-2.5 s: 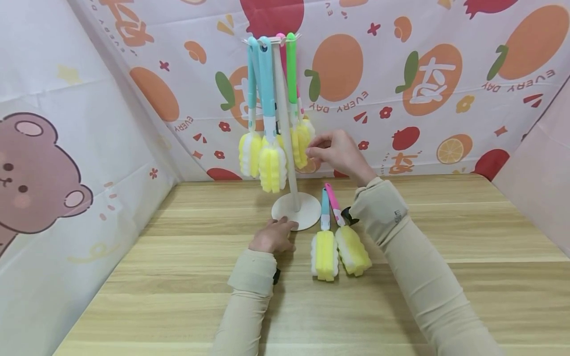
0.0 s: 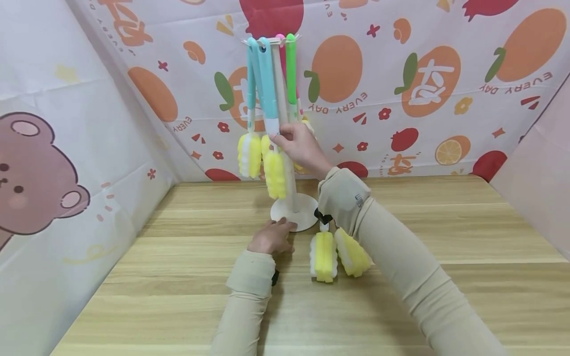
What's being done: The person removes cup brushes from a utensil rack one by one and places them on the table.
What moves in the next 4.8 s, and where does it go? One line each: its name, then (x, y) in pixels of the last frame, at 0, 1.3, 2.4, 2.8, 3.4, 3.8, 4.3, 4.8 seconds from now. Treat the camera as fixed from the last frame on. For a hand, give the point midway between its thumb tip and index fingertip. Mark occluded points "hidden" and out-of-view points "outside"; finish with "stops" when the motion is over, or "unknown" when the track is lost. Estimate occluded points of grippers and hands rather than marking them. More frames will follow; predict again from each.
blue-handled sponge cup brush: (272, 122) (278, 118) (285, 120) (293, 120) (308, 121) (321, 122) (333, 127) (339, 134)
right hand: (256, 137) (262, 133) (267, 134) (275, 135) (291, 137) (302, 137) (313, 141) (320, 146)

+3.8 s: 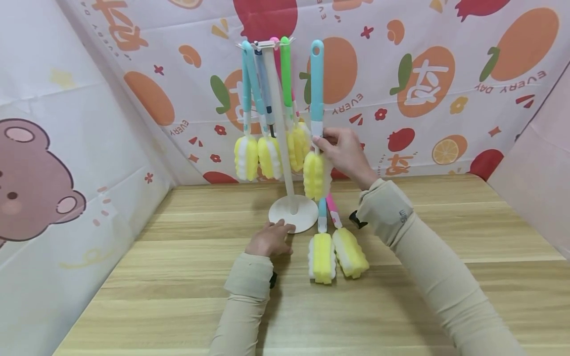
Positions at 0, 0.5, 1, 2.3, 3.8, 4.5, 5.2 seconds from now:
blue-handled sponge cup brush: (317, 124) (329, 129) (335, 136) (347, 159) (356, 179) (357, 191) (356, 198)
right hand: (299, 139) (310, 143) (316, 147) (331, 164) (339, 182) (340, 193) (340, 200)

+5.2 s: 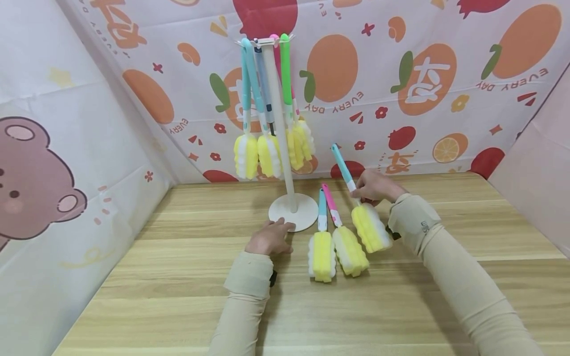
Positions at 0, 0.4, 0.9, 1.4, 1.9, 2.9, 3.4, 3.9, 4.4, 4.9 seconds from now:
blue-handled sponge cup brush: (356, 197) (357, 202) (357, 206) (358, 210) (358, 216) (357, 221) (357, 222) (361, 221) stops
right hand: (340, 198) (340, 202) (340, 205) (340, 208) (339, 213) (342, 216) (341, 216) (344, 211) (341, 199) (330, 182)

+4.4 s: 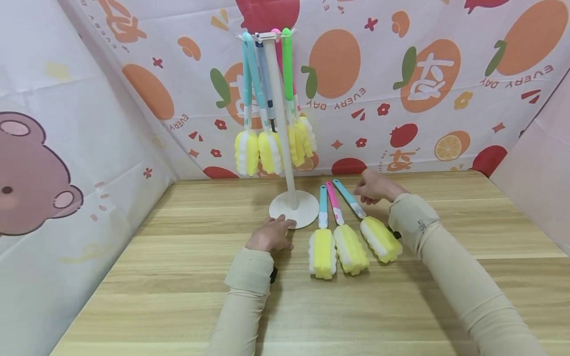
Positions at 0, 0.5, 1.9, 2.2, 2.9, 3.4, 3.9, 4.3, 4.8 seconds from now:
right hand: (342, 196) (331, 179) (308, 135) (297, 128) (291, 117) (285, 114) (282, 110) (276, 112) (274, 116)

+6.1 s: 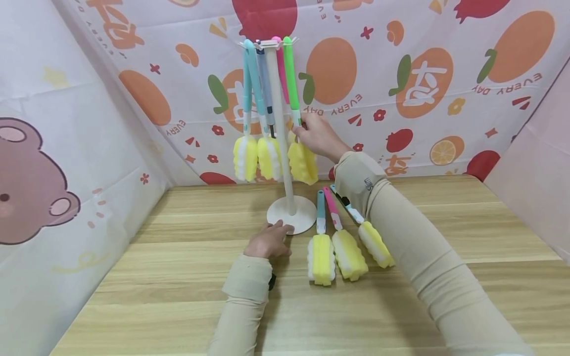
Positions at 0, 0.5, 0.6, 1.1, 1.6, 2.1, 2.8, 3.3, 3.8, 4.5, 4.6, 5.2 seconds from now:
green-handled sponge cup brush: (296, 111) (297, 111) (299, 111) (304, 106) (308, 110) (312, 113) (324, 126) (330, 131) (338, 137) (346, 147) (345, 148) (349, 153)
right hand: (278, 127) (280, 125) (281, 125) (287, 120) (291, 123) (295, 127) (307, 140) (313, 145) (319, 150) (329, 157) (329, 158) (332, 161)

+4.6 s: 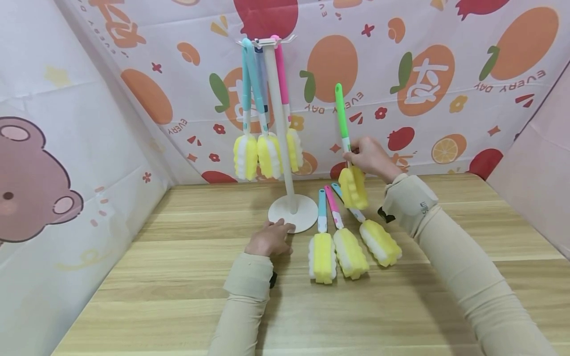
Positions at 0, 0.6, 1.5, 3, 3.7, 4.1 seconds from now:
green-handled sponge cup brush: (346, 146) (350, 151) (356, 159) (367, 169) (373, 172) (376, 174)
right hand: (330, 156) (333, 160) (339, 167) (352, 178) (357, 180) (362, 181)

